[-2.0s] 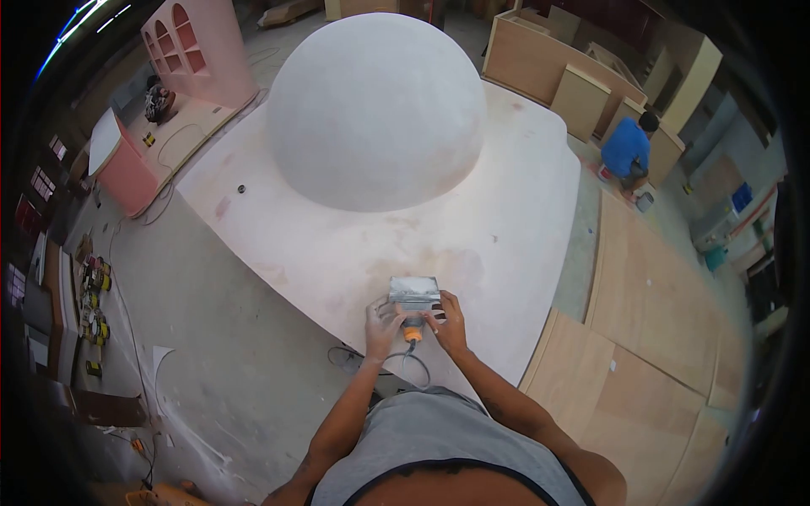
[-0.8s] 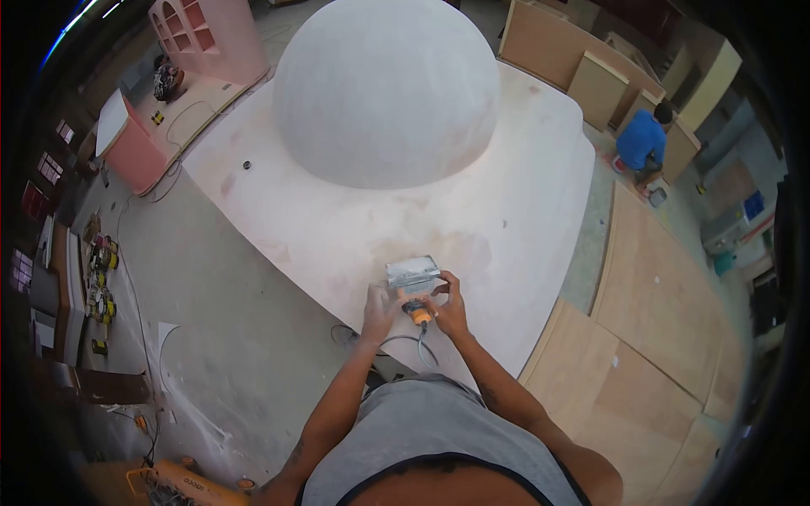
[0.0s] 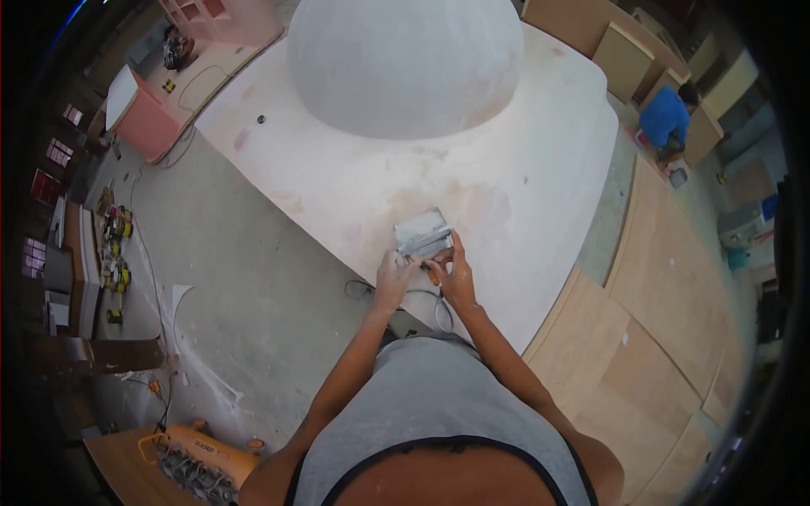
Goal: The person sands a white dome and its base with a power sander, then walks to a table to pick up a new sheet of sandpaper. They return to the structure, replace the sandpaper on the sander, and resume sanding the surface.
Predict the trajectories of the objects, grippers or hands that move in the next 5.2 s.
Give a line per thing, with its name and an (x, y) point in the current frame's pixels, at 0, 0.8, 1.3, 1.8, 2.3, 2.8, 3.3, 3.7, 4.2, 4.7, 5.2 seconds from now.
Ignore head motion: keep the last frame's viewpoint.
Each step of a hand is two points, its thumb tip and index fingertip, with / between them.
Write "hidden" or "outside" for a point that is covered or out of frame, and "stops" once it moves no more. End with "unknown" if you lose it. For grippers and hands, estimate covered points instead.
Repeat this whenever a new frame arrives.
orange and gray power sander: (424, 242) (439, 272) (431, 272) (431, 272) (431, 272) (431, 272) (431, 272) (431, 272) (431, 272) hidden hidden
worn dusty sandpaper piece: (421, 231) (441, 226) (482, 176) (499, 254) (436, 270) (333, 394) (257, 472) outside outside outside outside
left hand: (418, 263)/(401, 261) (413, 291)/(408, 279) (408, 283)/(402, 272) (406, 284)/(396, 270) (382, 334)/(383, 327) (316, 400)/(322, 384) (260, 490)/(268, 481) outside outside outside outside
right hand: (431, 264)/(452, 231) (454, 220)/(453, 217) (525, 172)/(514, 174) (516, 260)/(508, 255) (461, 258)/(455, 263) (331, 382)/(335, 378) (242, 465)/(248, 462) outside outside outside outside

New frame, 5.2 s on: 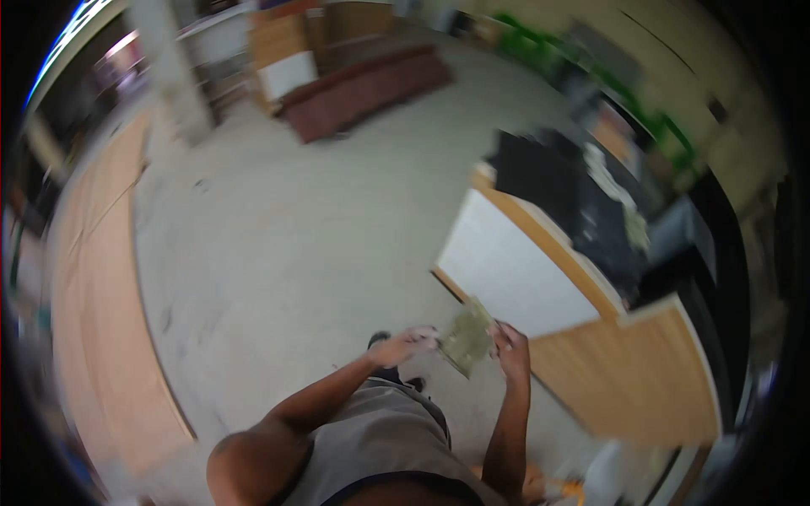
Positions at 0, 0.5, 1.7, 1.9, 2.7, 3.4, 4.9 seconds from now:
worn dusty sandpaper piece: (466, 336) (601, 281) (634, 230) stops
fresh black sandpaper piece with green backing: hidden (566, 150) (566, 150) (566, 150) (566, 150) (566, 150) (549, 247)
large black sandpaper sheets: (534, 171) (534, 171) (534, 171) (535, 175) (522, 176) (534, 189) (537, 182)
left hand: (435, 341)/(439, 349) (517, 248)/(520, 251) (523, 206)/(517, 195) (518, 198)/(503, 188) (495, 187)/(493, 177) (508, 187)/(502, 176) (549, 211)/(547, 219)
right hand: (491, 329)/(487, 327) (621, 287)/(624, 281) (578, 165)/(579, 163) (570, 169)/(578, 163) (578, 165)/(576, 164) (574, 164)/(567, 165) (571, 244)/(582, 235)

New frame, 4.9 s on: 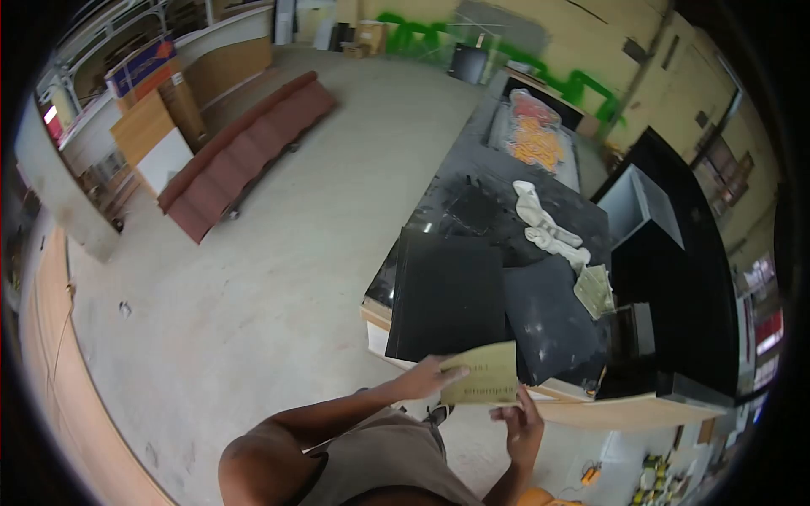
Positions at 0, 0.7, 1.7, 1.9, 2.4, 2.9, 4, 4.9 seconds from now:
fresh black sandpaper piece with green backing: (481, 374) outside hidden hidden hidden hidden hidden hidden
left hand: (469, 370)/(469, 365) outside unknown
right hand: (506, 407)/(520, 383) outside unknown

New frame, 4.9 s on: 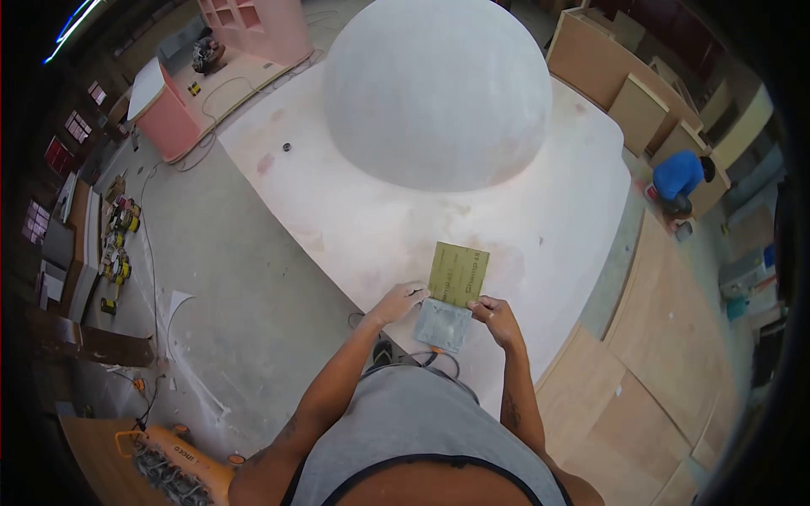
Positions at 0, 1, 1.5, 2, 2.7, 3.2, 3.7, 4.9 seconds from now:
fresh black sandpaper piece with green backing: (458, 275) (462, 277) (460, 292) (464, 292) (466, 288) (467, 282) stops

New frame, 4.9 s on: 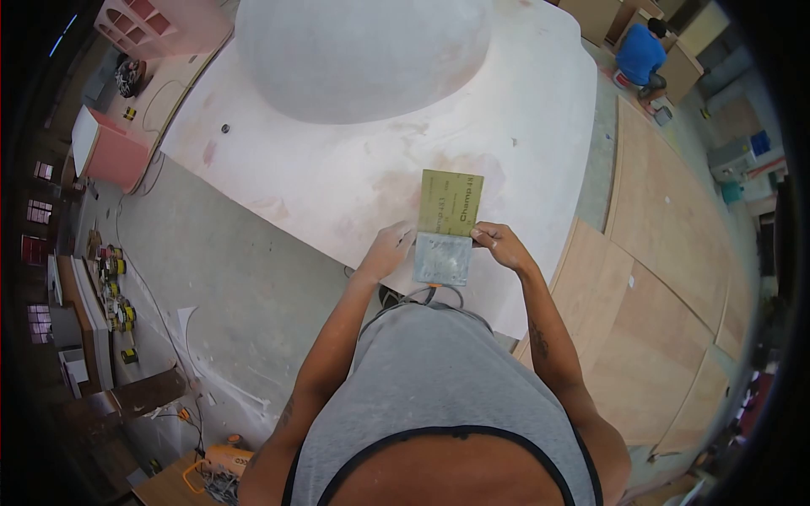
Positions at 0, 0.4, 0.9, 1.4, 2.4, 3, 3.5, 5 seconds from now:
left hand: (413, 232)/(414, 233) (413, 233)/(412, 235) (411, 235)/(412, 233) (414, 237)/(414, 232) (409, 233)/(414, 235) (412, 233)/(415, 233) (414, 235)/(414, 232) (426, 238)/(433, 214)

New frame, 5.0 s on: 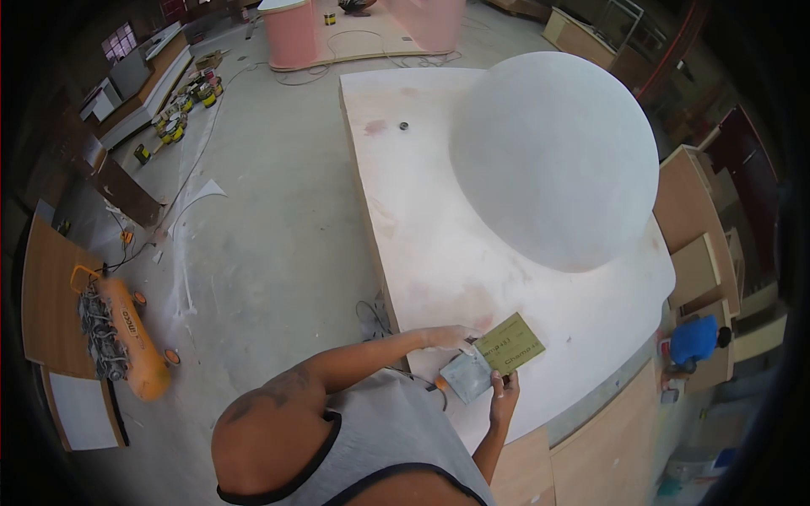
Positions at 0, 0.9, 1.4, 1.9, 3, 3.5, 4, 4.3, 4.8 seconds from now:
fresh black sandpaper piece with green backing: (509, 344) (463, 376) (493, 351) (470, 374) stops
left hand: (471, 353)/(487, 341) (435, 368)/(473, 353) (476, 355)/(474, 346) (461, 366)/(463, 365) stops
right hand: (496, 373)/(497, 370) (465, 401)/(474, 372) (512, 360)/(507, 357) (480, 388)/(479, 380) (478, 392)/(480, 381) (482, 384)/(480, 382) (476, 388)/(481, 381) (477, 382)/(482, 375) (474, 379)/(474, 373)

